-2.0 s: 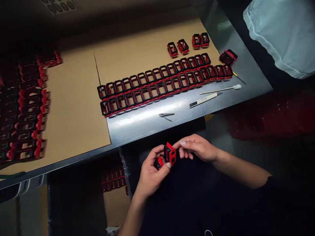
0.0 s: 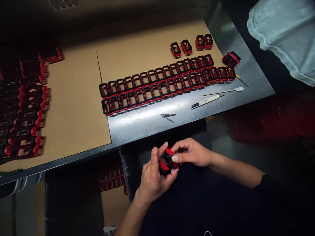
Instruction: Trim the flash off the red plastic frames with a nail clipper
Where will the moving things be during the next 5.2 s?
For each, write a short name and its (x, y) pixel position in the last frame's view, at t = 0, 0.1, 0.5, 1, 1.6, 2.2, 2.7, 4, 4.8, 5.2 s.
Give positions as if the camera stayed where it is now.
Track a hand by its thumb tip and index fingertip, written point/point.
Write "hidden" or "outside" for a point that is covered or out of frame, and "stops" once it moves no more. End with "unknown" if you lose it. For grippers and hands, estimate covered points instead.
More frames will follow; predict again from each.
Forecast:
red and black plastic frame: (170, 158) (171, 159) (173, 159) (177, 163) (175, 161) (170, 161) (164, 165) (172, 165) stops
red and black plastic frame: (164, 167) (164, 168) (167, 169) (168, 172) (164, 165) (162, 166) (157, 169) (163, 170) (166, 172) (164, 171)
metal nail clipper: (168, 116) (168, 116) (168, 116) (168, 116) (168, 116) (168, 116) (168, 116) (185, 163) (186, 165) (184, 169)
left hand: (173, 167)/(155, 148) (173, 167)/(155, 151) (173, 164)/(158, 156) (181, 172)/(159, 162) (183, 177)/(152, 143) (180, 175)/(166, 147) (174, 177)/(157, 151) (182, 179)/(166, 149) (182, 185)/(169, 151) (181, 179)/(167, 150)
right hand: (172, 160)/(169, 159) (172, 162)/(171, 161) (177, 153)/(175, 163) (178, 148)/(173, 154) (180, 155)/(173, 156) (173, 147)/(173, 155) (169, 168)/(169, 165) (185, 175)/(185, 172) (187, 176)/(185, 174) (187, 174)/(184, 177)

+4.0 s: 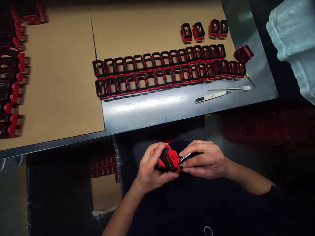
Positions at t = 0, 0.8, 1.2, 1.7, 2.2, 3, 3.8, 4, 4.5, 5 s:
red and black plastic frame: (171, 159) (174, 161) (172, 160) (157, 162) (157, 162) (164, 164) (154, 168) (157, 166) (160, 164) (158, 162)
red and black plastic frame: (161, 164) (164, 166) (162, 164) (148, 168) (149, 168) (154, 170) (144, 174) (147, 173) (151, 170) (150, 169)
metal nail clipper: (186, 158) (187, 160) (184, 164) (178, 145) (177, 160) (178, 164) (175, 106) (173, 104) stops
left hand: (179, 174)/(166, 142) (178, 179)/(169, 144) (178, 173)/(168, 143) (168, 175)/(148, 154) (168, 173)/(149, 152) (171, 172)/(158, 149) (168, 177)/(144, 161) (168, 172)/(145, 163) (171, 170)/(151, 157) (170, 170)/(150, 153)
right hand: (184, 170)/(184, 167) (186, 172)/(183, 170) (186, 170)/(182, 172) (179, 152)/(180, 149) (178, 168)/(178, 165) (176, 177)/(176, 174) (174, 108)/(177, 103) (169, 139)/(165, 133) (175, 142)/(171, 140) (168, 168)/(162, 164)

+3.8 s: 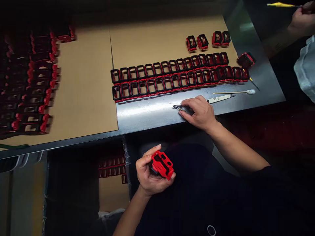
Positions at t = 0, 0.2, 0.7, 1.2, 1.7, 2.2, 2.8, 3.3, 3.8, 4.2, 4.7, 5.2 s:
red and black plastic frame: (163, 165) (165, 163) (168, 161) (166, 160) (172, 161) (167, 158) (167, 157) (168, 156) (168, 154) (167, 154) (155, 160) (115, 187)
red and black plastic frame: (154, 169) (157, 169) (160, 166) (159, 166) (164, 166) (160, 164) (161, 166) (161, 164) (161, 161) (161, 160) (145, 169) hidden
left hand: (176, 174)/(154, 157) (175, 170)/(155, 158) (178, 169)/(160, 154) (177, 168)/(159, 151) (178, 168)/(165, 148) (176, 174)/(158, 145) (175, 170)/(162, 145) (176, 170)/(162, 144) (176, 164)/(160, 143) (176, 161)/(160, 142) (153, 171)/(152, 157) (117, 186)/(114, 188)
right hand: (181, 110)/(183, 105) (177, 138)/(173, 133) (182, 141)/(178, 139) (176, 165)/(169, 162) (176, 168)/(180, 165) (175, 160)/(167, 157) (172, 166)/(169, 159) (173, 164)/(170, 157) (177, 159)/(170, 157) (174, 158)/(168, 155) (159, 165)/(150, 163) (166, 149)/(167, 144)

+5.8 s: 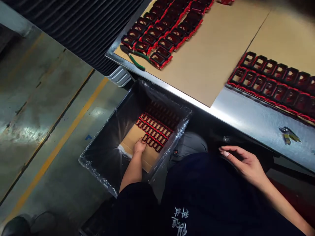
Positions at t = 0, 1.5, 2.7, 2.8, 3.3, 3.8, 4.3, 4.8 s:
red and black plastic frame: hidden (147, 139) (258, 165) (258, 166) (256, 168) (257, 165) stops
left hand: (146, 141)/(143, 139) (152, 127)/(154, 130) (259, 180)/(257, 147) (261, 180)/(258, 147) (245, 176)/(244, 148) (248, 173)/(244, 146) (253, 176)/(256, 148) (246, 171)/(273, 152)
right hand: (223, 152)/(220, 149) (215, 151)/(210, 149) (262, 181)/(257, 179) (261, 183)/(256, 181) (302, 167)/(253, 165) (273, 183)/(267, 178) (265, 183)/(263, 179) (266, 178)/(265, 176)

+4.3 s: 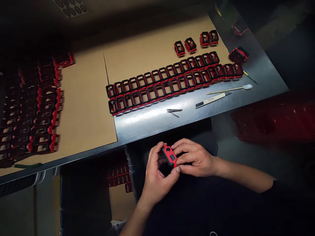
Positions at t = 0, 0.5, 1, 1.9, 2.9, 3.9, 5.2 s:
red and black plastic frame: (170, 156) (169, 157) (175, 158) (175, 159) (175, 160) (166, 157) (174, 165)
metal nail clipper: (174, 111) (174, 111) (174, 111) (174, 111) (174, 111) (174, 111) (184, 164)
left hand: (176, 165)/(164, 143) (172, 165)/(164, 144) (176, 167)/(166, 142) (175, 166)/(165, 149) (179, 175)/(173, 155) (177, 166)/(161, 143) (183, 178)/(168, 150)
right hand: (175, 170)/(175, 167) (181, 159)/(176, 162) (178, 153)/(175, 156) (175, 157)/(176, 159) (182, 148)/(178, 156) (175, 171)/(172, 167) (184, 177)/(185, 173)

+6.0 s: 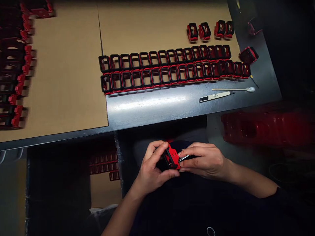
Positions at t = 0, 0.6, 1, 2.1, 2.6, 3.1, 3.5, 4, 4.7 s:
red and black plastic frame: (171, 157) (167, 156) (153, 159) (164, 160) (166, 163) (165, 165) (166, 164) (164, 163) (163, 163)
metal nail clipper: (184, 159) (180, 160) (174, 101) (174, 97) stops
left hand: (178, 175)/(168, 143) (176, 170)/(163, 144) (162, 174)/(147, 148) (168, 169)/(159, 156) (171, 171)/(160, 158) (171, 173)/(161, 159) (172, 174)/(162, 158) (172, 174)/(158, 154) (173, 177)/(151, 150)
right hand: (182, 170)/(181, 167) (182, 166)/(179, 166) (172, 105)/(176, 104) (168, 157)/(167, 163) (171, 160)/(169, 166) (171, 162)/(170, 169) (172, 162)/(173, 170) (172, 155)/(166, 159) (172, 154)/(165, 157)

